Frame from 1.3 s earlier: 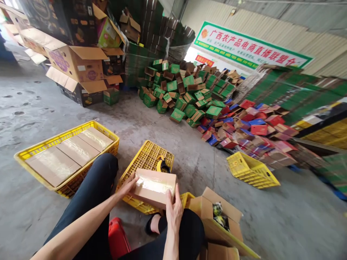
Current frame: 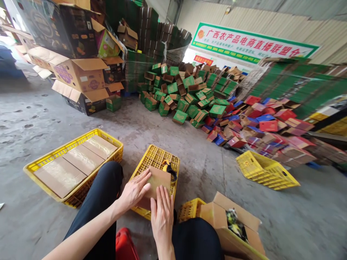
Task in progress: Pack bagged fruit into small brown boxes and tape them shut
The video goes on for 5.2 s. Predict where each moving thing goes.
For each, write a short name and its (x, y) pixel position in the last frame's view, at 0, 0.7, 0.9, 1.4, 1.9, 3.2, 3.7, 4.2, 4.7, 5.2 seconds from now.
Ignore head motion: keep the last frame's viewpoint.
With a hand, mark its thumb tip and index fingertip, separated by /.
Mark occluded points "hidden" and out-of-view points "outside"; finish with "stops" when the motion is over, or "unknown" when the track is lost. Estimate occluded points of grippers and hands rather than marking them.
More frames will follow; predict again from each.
left hand: (150, 186)/(152, 174) (154, 209)/(156, 187) (154, 207)/(156, 187) (152, 208)/(154, 189) (151, 207)/(154, 188) (171, 220)/(174, 189) (149, 223)/(159, 195) (142, 208)/(152, 190) (142, 206)/(151, 190) (156, 208)/(156, 184)
right hand: (153, 201)/(158, 187) (155, 186)/(152, 179) (152, 183)/(150, 176) (147, 183)/(146, 176) (148, 186)/(148, 174) (173, 190)/(168, 184) unknown

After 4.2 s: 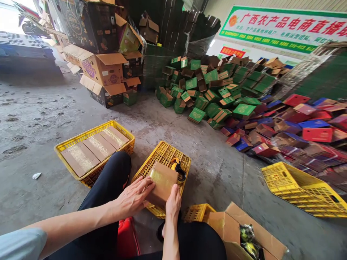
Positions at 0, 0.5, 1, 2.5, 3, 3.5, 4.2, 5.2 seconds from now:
small brown taped cardboard box: (161, 184) (161, 184) (161, 183) (162, 183) (161, 183) (147, 178) (158, 192) (157, 191)
left hand: (145, 201)/(156, 185) (145, 199)/(156, 185) (158, 204)/(162, 181) (161, 217)/(169, 182) (169, 204)/(167, 176) (143, 177)/(142, 160) (143, 179)/(144, 168) (150, 207)/(154, 190)

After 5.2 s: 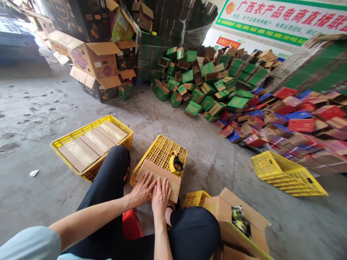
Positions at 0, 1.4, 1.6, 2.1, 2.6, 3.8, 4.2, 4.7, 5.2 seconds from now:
left hand: (152, 196)/(156, 180) (150, 193)/(152, 174) (150, 187)/(148, 168) (154, 194)/(153, 172) (151, 187)/(150, 169) (162, 205)/(168, 185) (153, 190)/(154, 173) (149, 181)/(146, 166) (145, 174)/(141, 166)
right hand: (156, 187)/(159, 178) (158, 184)/(162, 176) (166, 185)/(173, 181) (161, 183)/(167, 178) (152, 180)/(154, 173) (176, 190)/(179, 183) (177, 188)/(177, 186) (178, 187)/(174, 188) (175, 192)/(175, 190)

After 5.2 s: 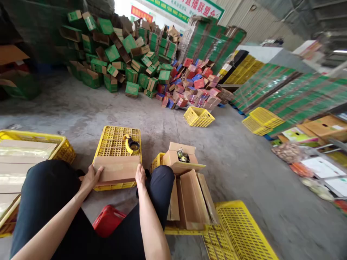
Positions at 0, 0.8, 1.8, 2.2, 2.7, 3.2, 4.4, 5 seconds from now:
small brown taped cardboard box: (117, 170) (118, 166) (118, 166) (117, 166) (119, 165) (118, 164) (122, 164) (123, 159)
left hand: (102, 166)/(95, 163) (115, 178)/(117, 164) (102, 186)/(102, 167) (115, 185)/(116, 167) (110, 177)/(106, 166) (114, 167)/(112, 157) (102, 162)/(98, 156) (102, 160)/(107, 151)
right hand: (138, 163)/(138, 162) (117, 171)/(116, 163) (127, 176)/(133, 165) (117, 178)/(115, 167) (120, 176)/(126, 164) (107, 171)/(104, 160) (135, 161)/(142, 155) (102, 161)/(110, 148)

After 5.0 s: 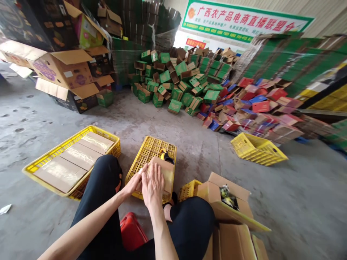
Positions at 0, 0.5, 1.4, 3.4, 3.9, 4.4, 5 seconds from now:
small brown taped cardboard box: (159, 178) (154, 179) (153, 180) (152, 182) (142, 182) (144, 177) (151, 181)
left hand: (142, 172)/(147, 164) (143, 181)/(152, 170) (150, 179)/(159, 172) (143, 183)/(146, 174) (133, 175)/(135, 168) (130, 171)/(128, 164) (135, 172)/(130, 165)
right hand: (143, 173)/(151, 163) (144, 184)/(144, 171) (146, 188)/(164, 171) unknown

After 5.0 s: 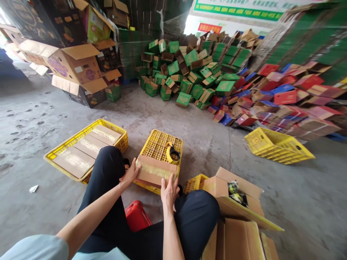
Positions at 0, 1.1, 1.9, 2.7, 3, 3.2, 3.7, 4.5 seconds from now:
left hand: (140, 164)/(136, 157) (158, 196)/(163, 178) (138, 183)/(141, 165) (135, 178)/(137, 163) (131, 180)/(139, 165) (134, 179)/(139, 165) (152, 185)/(155, 168) (154, 184)/(160, 179)
right hand: (164, 178)/(173, 174) (166, 180)/(172, 174) (148, 182)/(155, 173) (139, 171)/(138, 161) (152, 174)/(153, 165) (163, 176)/(166, 168) (161, 182)/(169, 169) (166, 188)/(163, 179)

